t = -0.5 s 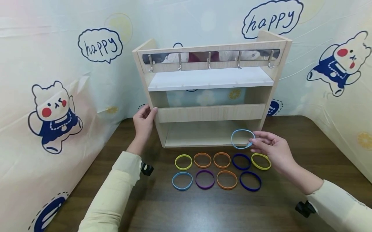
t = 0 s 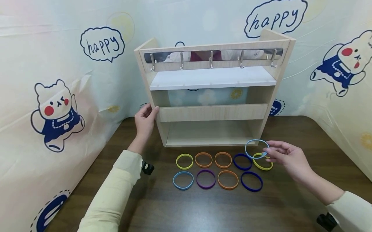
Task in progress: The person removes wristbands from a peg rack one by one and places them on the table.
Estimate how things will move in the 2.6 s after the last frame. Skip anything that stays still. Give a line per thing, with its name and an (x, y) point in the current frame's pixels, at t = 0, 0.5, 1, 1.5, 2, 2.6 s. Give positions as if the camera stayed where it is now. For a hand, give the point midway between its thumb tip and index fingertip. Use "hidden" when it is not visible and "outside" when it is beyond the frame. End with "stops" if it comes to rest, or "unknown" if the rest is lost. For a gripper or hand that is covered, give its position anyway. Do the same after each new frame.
light blue wristband: (257, 149) (267, 165) (275, 175) (278, 181) stops
right hand: (261, 148) (271, 163) (280, 173) (284, 179) (282, 179) (280, 179)

